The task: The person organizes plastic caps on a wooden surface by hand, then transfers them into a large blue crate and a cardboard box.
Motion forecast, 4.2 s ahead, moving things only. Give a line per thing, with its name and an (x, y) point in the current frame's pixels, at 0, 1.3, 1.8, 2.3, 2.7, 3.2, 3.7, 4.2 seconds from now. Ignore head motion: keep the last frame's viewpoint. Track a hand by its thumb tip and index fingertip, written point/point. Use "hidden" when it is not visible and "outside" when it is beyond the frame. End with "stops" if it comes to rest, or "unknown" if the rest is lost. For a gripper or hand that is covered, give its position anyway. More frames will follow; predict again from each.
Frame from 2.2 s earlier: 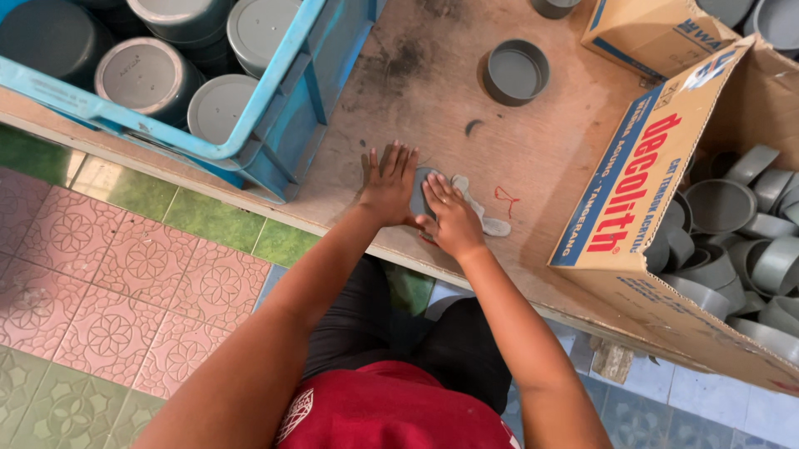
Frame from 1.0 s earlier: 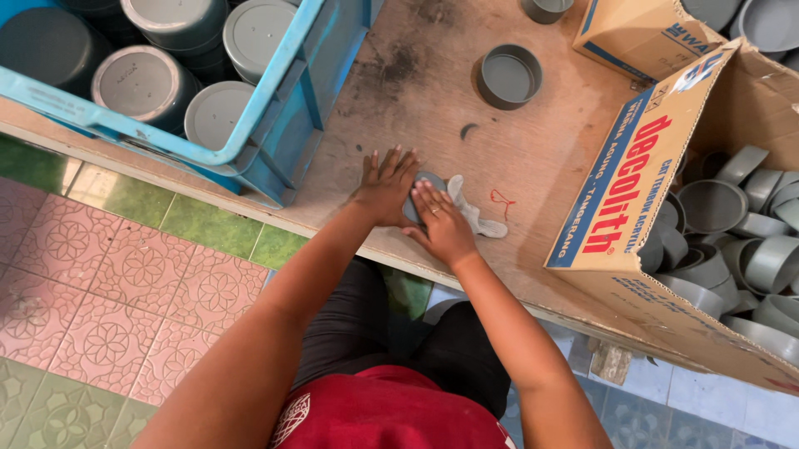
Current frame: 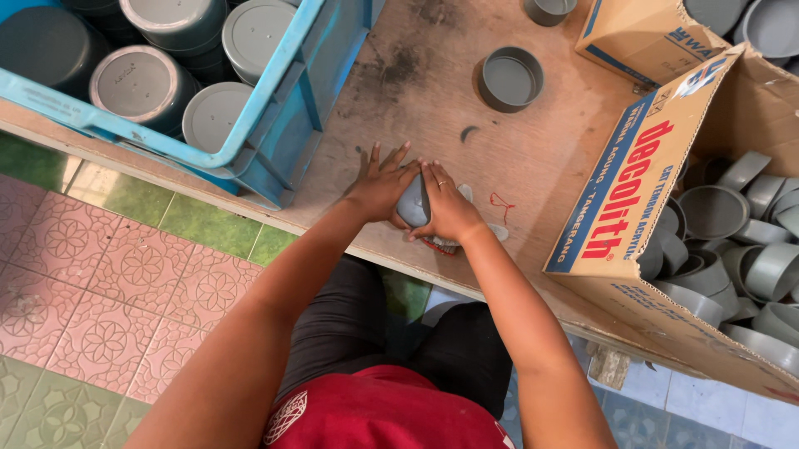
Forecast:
white work glove: (464, 222) (464, 222) (464, 222) (453, 235) (429, 216) (443, 208) (439, 201) (439, 199)
left hand: (408, 233)/(420, 167) (431, 238)/(415, 167) (417, 241)/(402, 181) (420, 225)/(401, 165) (413, 226)/(398, 160) (409, 223)/(401, 161) (406, 222)/(398, 164) (401, 225)/(403, 165)
right hand: (409, 246)/(424, 164) (424, 216)/(417, 186) (410, 232)/(403, 212) (450, 211)/(452, 186) (416, 193)/(412, 169) (399, 222)/(406, 192) (383, 232)/(396, 196) (390, 227)/(403, 202)

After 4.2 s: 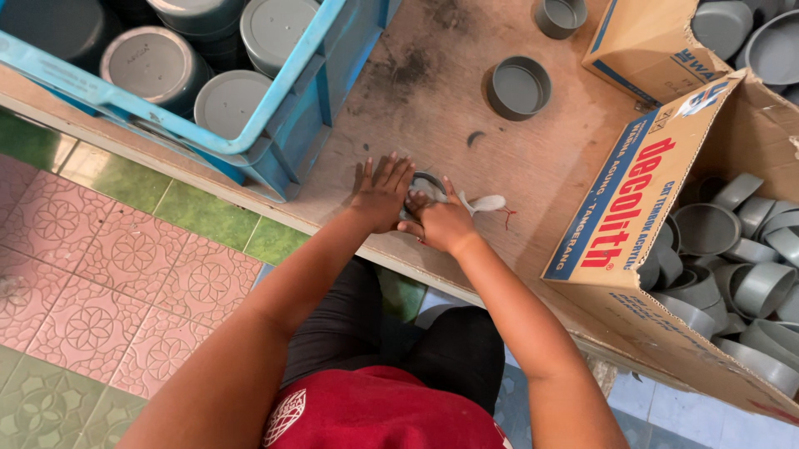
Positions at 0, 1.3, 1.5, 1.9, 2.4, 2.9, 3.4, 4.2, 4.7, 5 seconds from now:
left hand: (405, 225)/(412, 166) (398, 216)/(412, 166) (401, 217)/(412, 166) (403, 221)/(413, 166) (400, 216)/(413, 167) (399, 215)/(413, 167) (400, 213)/(414, 167) (399, 210)/(415, 166) (411, 225)/(414, 167) (402, 213)/(413, 166)
right hand: (396, 226)/(408, 202) (392, 218)/(408, 190) (390, 219)/(415, 210) (398, 228)/(419, 207) (390, 219)/(404, 191) (392, 219)/(412, 187) (384, 217)/(401, 193) (391, 225)/(417, 204) (393, 209)/(412, 188) (388, 222)/(418, 230)

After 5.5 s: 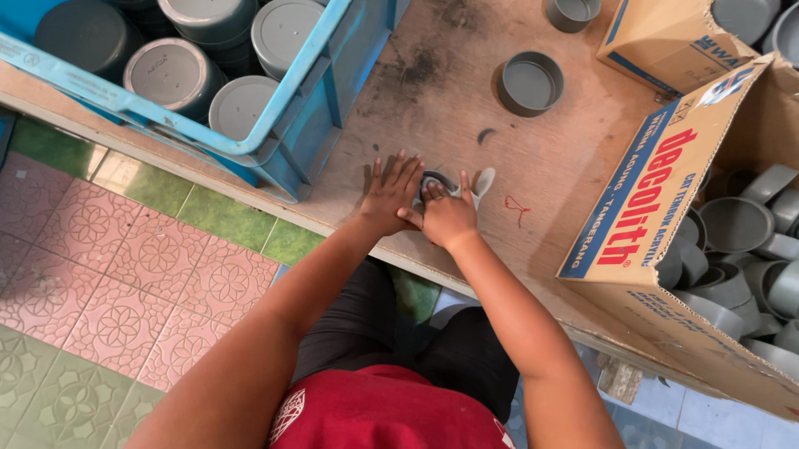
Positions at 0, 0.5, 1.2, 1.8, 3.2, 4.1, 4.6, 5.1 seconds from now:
white work glove: (472, 190) (464, 188) (470, 193) (469, 195) (463, 210) (476, 207) stops
left hand: (421, 219)/(423, 165) (419, 221)/(421, 164) (420, 222)/(422, 164) (422, 210)/(423, 165) (434, 225)/(426, 163) (426, 221)/(427, 152) (422, 223)/(427, 159) (417, 216)/(442, 158)
right hand: (401, 210)/(424, 190) (400, 212)/(422, 188) (395, 212)/(434, 195) (399, 210)/(418, 226) (438, 239)/(460, 193) (418, 240)/(435, 155) (424, 238)/(436, 153) (465, 145)/(466, 150)

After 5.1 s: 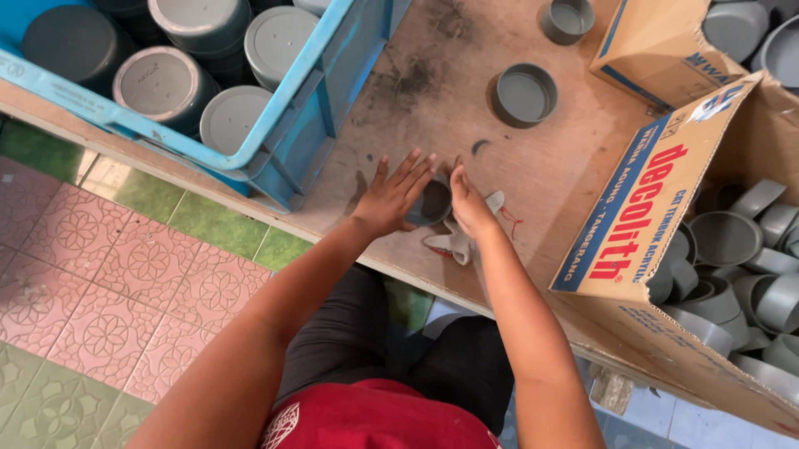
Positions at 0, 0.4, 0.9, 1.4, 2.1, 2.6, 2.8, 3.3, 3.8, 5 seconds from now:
gray plastic cap: (428, 201) (433, 187) (424, 203) (411, 211) (409, 208) (411, 208) (409, 209) (417, 196) (424, 156) outside
left hand: (409, 227)/(434, 170) (447, 204)/(414, 135) (430, 217)/(417, 157) (417, 246)/(407, 186) (412, 250)/(410, 170) (413, 249)/(412, 169) (414, 247)/(411, 171) (411, 232)/(421, 162) (421, 205)/(426, 114) outside
right hand: (457, 157)/(458, 161) (470, 165)/(435, 153) (412, 212)/(432, 164) (403, 243)/(405, 188) (405, 249)/(420, 170) (415, 248)/(417, 170) (409, 243)/(416, 170) (413, 238)/(426, 155) (430, 214)/(429, 109) outside

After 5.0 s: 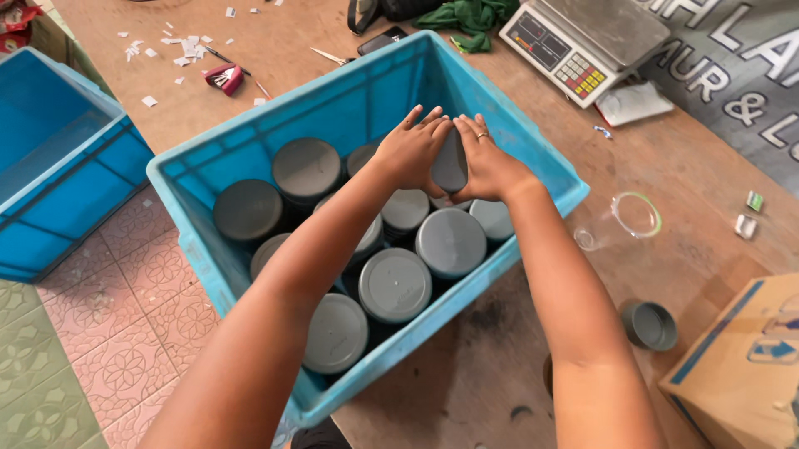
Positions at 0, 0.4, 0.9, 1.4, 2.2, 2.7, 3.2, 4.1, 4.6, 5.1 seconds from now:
gray plastic cap: (449, 160) (427, 133) (426, 142) (423, 140) (420, 155) hidden hidden hidden hidden hidden
left hand: (446, 200)/(450, 127) (423, 171)/(425, 107) (422, 177)/(424, 116) (418, 175)/(421, 114) (415, 149)/(415, 131) (417, 154)/(403, 137) (407, 160)/(412, 147) (433, 191)/(425, 132) (424, 262)/(436, 199) (422, 392)/(443, 322)
right hand: (452, 211)/(458, 124) (429, 174)/(431, 104) (432, 179)/(430, 114) (425, 178)/(427, 112) (424, 177)/(422, 133) (419, 184)/(416, 139) (414, 177)/(411, 132) (430, 200)/(441, 138) (429, 268)/(439, 210) (425, 396)/(446, 334)

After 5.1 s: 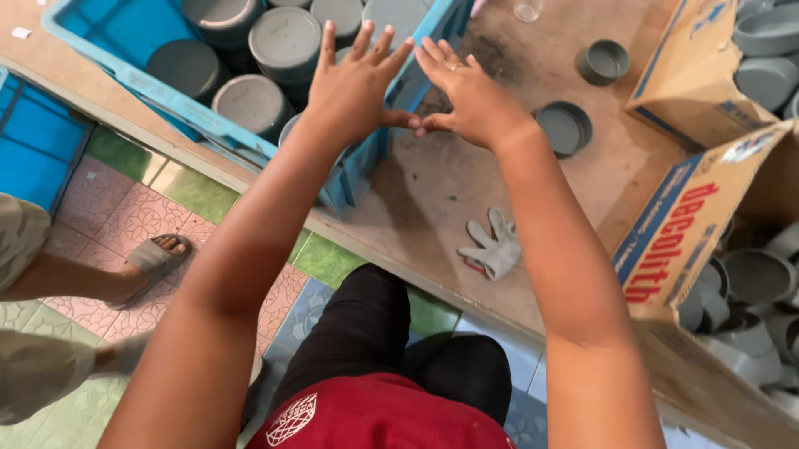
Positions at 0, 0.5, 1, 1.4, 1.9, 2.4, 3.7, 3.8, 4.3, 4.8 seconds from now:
gray plastic cap: hidden hidden hidden (734, 241) (734, 241) hidden hidden (699, 247) (692, 248) (685, 249)
left hand: (417, 127)/(409, 43) (501, 236)/(517, 169) (515, 272)/(547, 231) (520, 292)/(538, 245) (546, 274)/(599, 211) (757, 265)/outside (771, 240)/(772, 231) (777, 233)/(776, 224) (716, 230)/(749, 217) (704, 226)/(736, 221)
right hand: (421, 130)/(417, 53) (500, 241)/(519, 176) (521, 279)/(543, 234) (518, 288)/(540, 250) (552, 274)/(584, 238) (726, 280)/(792, 244) (682, 262)/(697, 233) (680, 263)/(708, 227) (681, 269)/(717, 226) (671, 275)/(710, 231)

